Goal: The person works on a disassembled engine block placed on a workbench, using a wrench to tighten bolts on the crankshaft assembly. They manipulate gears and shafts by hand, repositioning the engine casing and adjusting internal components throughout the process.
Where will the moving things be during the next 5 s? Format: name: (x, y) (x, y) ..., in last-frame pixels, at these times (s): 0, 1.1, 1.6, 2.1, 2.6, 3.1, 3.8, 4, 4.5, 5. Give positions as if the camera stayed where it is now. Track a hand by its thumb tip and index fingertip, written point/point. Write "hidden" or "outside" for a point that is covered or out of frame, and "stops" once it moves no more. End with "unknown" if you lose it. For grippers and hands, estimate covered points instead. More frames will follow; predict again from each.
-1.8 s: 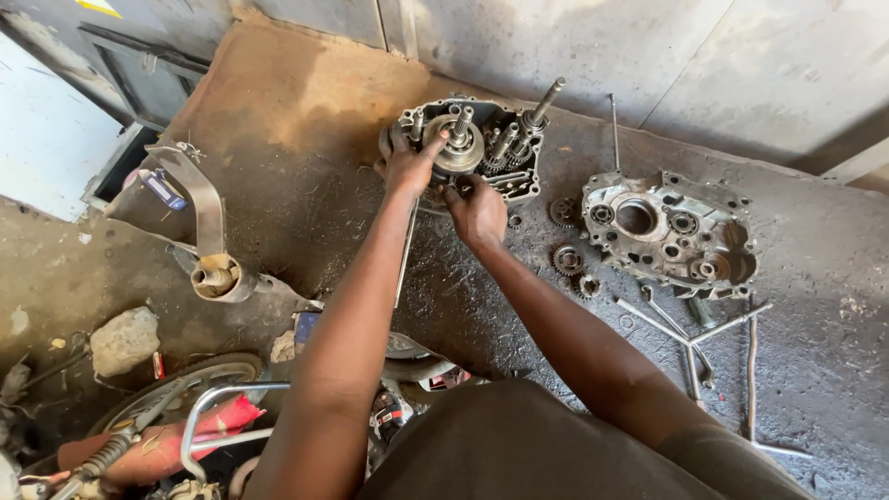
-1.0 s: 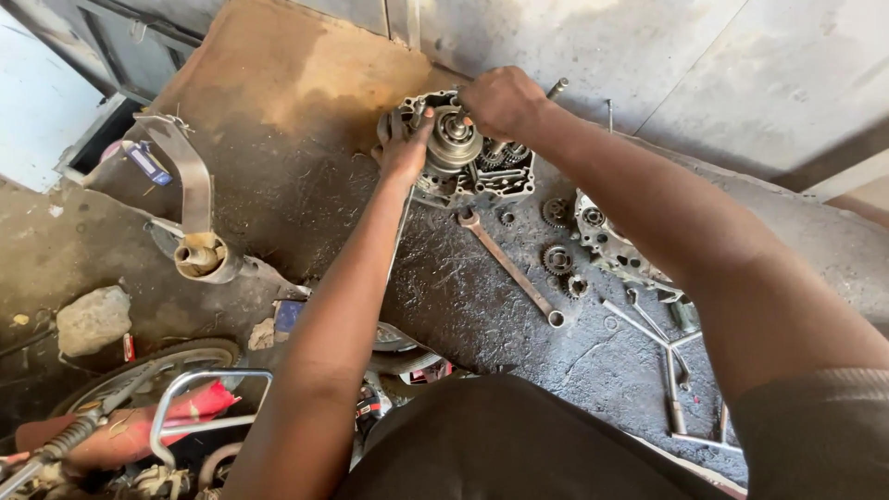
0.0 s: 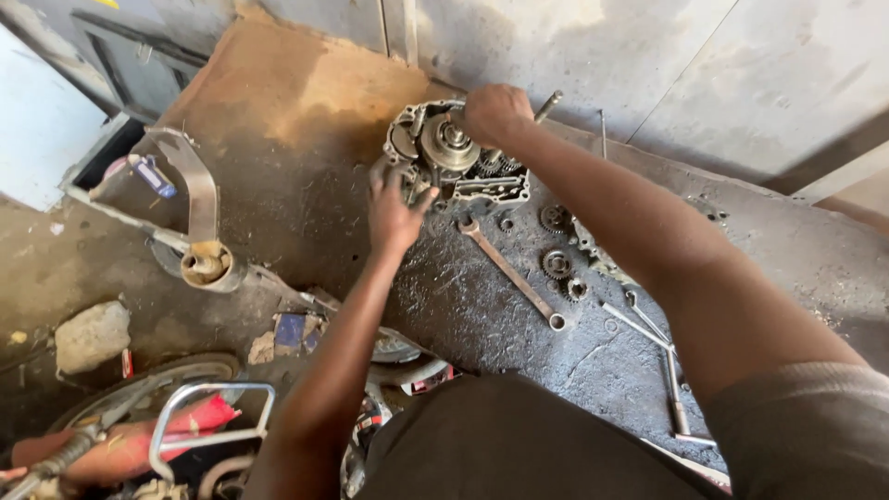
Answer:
left hand: (439, 186)/(408, 162) (445, 196)/(396, 187) (434, 198)/(417, 225) (433, 195)/(415, 208) (439, 200)/(413, 212) (434, 203)/(410, 216) (433, 202)/(408, 215) (434, 200)/(408, 214) (432, 201)/(409, 215) (435, 196)/(413, 226)
right hand: (449, 112)/(479, 132) (445, 118)/(481, 134) (465, 127)/(473, 136) (464, 130)/(469, 134) (468, 140)/(480, 141) (502, 137)/(499, 130) (501, 152)/(501, 143) (506, 150)/(516, 145) (499, 144)/(516, 145) (531, 91)/(538, 84)

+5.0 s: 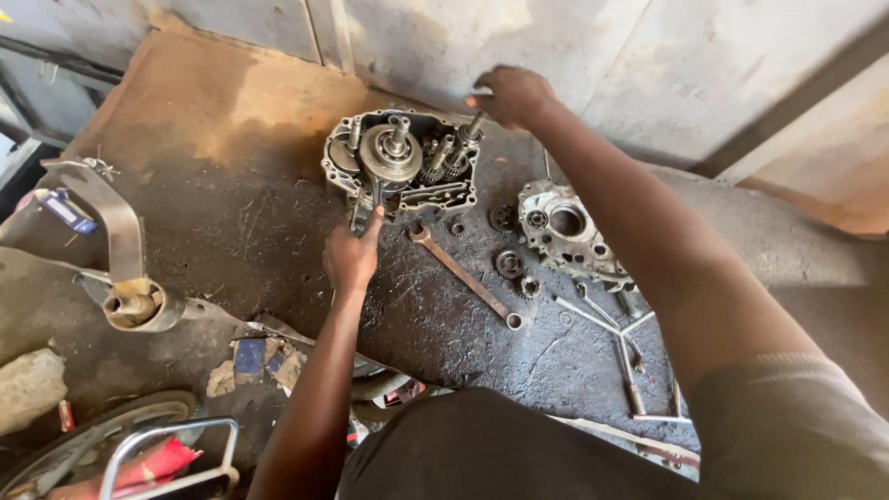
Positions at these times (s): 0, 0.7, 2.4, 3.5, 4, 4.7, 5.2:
left hand: (381, 209)/(362, 241) (377, 212)/(358, 240) (374, 210)/(357, 223) (381, 208)/(361, 220) (377, 209)/(358, 221) (378, 210)/(362, 227) (379, 209)/(356, 216)
right hand: (468, 98)/(475, 90) (436, 63)/(451, 63) unknown

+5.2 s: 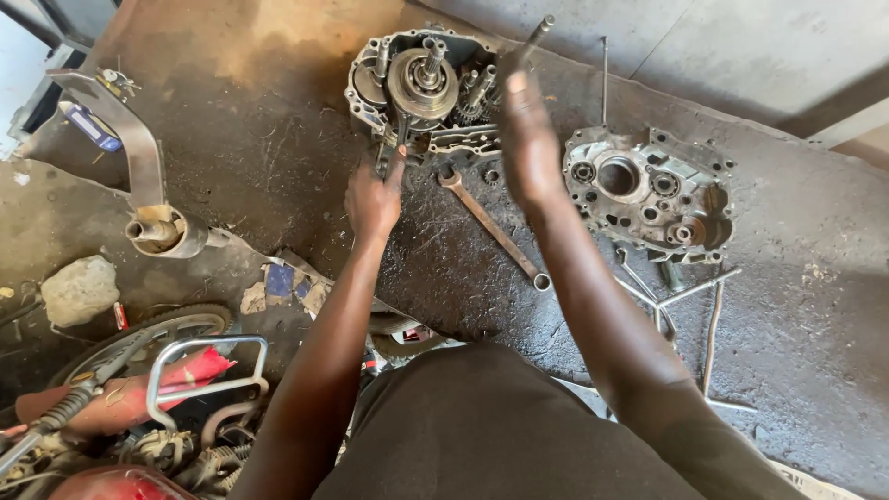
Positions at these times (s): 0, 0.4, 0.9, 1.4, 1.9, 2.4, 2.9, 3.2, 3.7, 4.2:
rusty combination wrench: (495, 231) (495, 231) (493, 230) (528, 184) (514, 192) (520, 187) (489, 184) (515, 235) (485, 265) (485, 265)
engine casing half with crankshaft and gears: (433, 96) (435, 96) (435, 97) (433, 102) (435, 116) (433, 108) (435, 106) (435, 103) (432, 98) (428, 99)
left hand: (402, 150)/(378, 155) (404, 149)/(379, 161) (405, 149)/(381, 162) (408, 150)/(384, 167) (406, 154)/(390, 155) (408, 150)/(386, 164) (410, 153)/(386, 173) (409, 151)/(385, 169) (404, 153)/(381, 164) (402, 153)/(374, 158)
right hand: (534, 74)/(538, 31) (488, 225)/(486, 208) (490, 244)/(499, 229) (527, 206)/(526, 213) (524, 217)/(515, 193) (527, 196)/(527, 182) (498, 194)/(489, 182) (515, 243)/(511, 233) (526, 113)/(512, 109) (490, 81)/(508, 88)

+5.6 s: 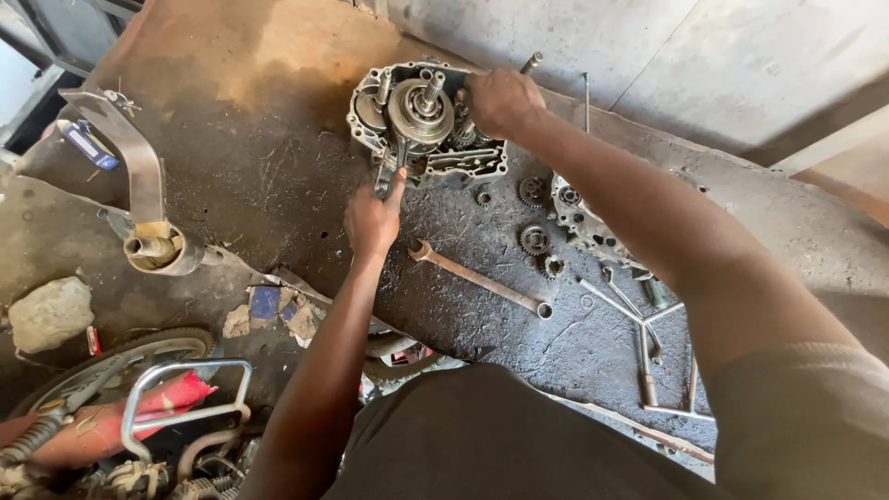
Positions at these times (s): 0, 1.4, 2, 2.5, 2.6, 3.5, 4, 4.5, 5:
left hand: (403, 171)/(384, 202) (403, 171)/(378, 185) (401, 171)/(382, 192) (402, 171)/(381, 186) (402, 171)/(379, 183) (402, 171)/(373, 176) (401, 171)/(379, 181) stops
right hand: (460, 98)/(471, 97) (464, 110)/(472, 105) (477, 108)/(474, 104) (464, 111)/(474, 113) (459, 105)/(482, 113) (502, 117)/(491, 100) (497, 109)/(487, 90) (474, 116)/(468, 106) (465, 101)/(477, 102)

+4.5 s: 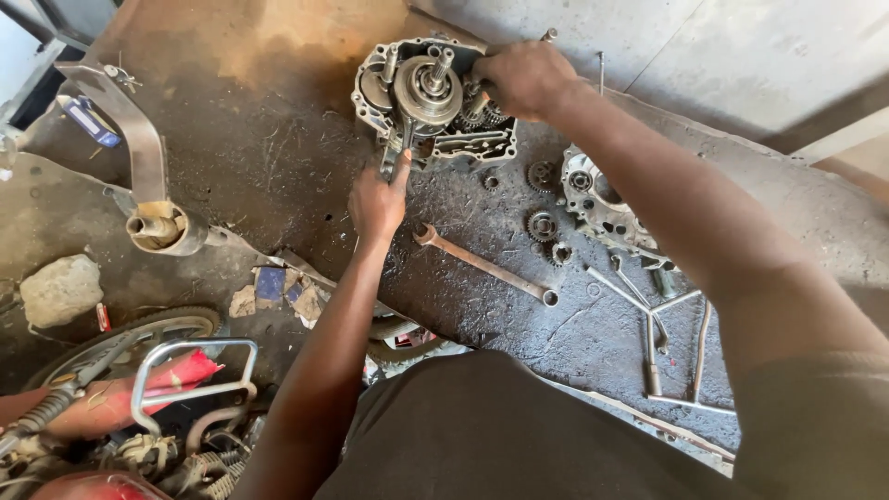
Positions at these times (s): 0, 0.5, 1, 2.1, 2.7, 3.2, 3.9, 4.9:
left hand: (407, 153)/(388, 169) (407, 152)/(387, 169) (406, 152)/(381, 156) (517, 93)/(518, 86) (513, 88)/(516, 75) (508, 93)/(504, 92) stops
right hand: (484, 96)/(478, 85) (475, 80)/(487, 80) (479, 80)/(482, 63) (474, 166)/(521, 101) (471, 164)/(521, 103) (470, 164)/(521, 104) (480, 148)/(521, 103) (494, 116)/(511, 95)

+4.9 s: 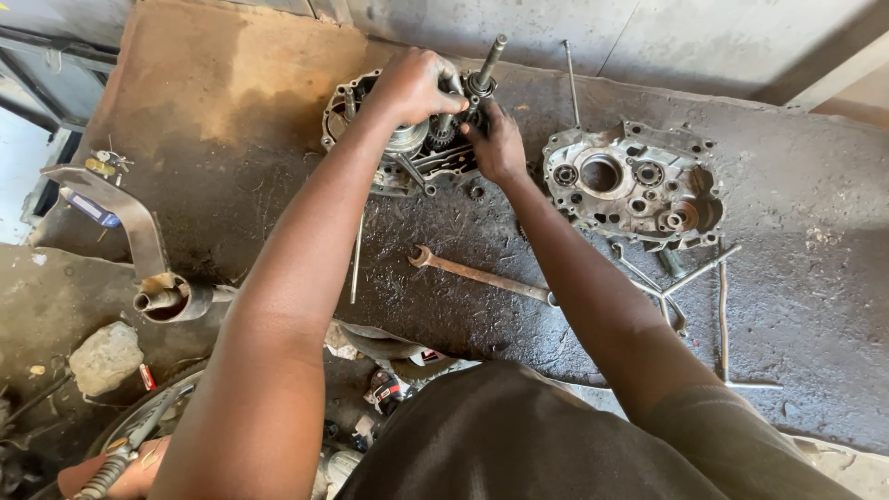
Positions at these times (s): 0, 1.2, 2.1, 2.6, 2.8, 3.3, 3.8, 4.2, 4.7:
left hand: (462, 106)/(457, 103) (463, 107)/(454, 104) (462, 107)/(457, 99) (461, 105)/(453, 103) (465, 105)/(450, 103) (476, 87)/(465, 69) (358, 119)/(317, 98) (391, 170)/(327, 130) (375, 173)/(324, 133)
right hand: (462, 125)/(475, 101) (459, 117)/(477, 103) (460, 114)/(477, 99) (460, 111)/(476, 99) (457, 116)/(475, 101) (468, 119)/(473, 99) (459, 94)/(465, 93) (448, 103)/(449, 93) (444, 109)/(447, 102)

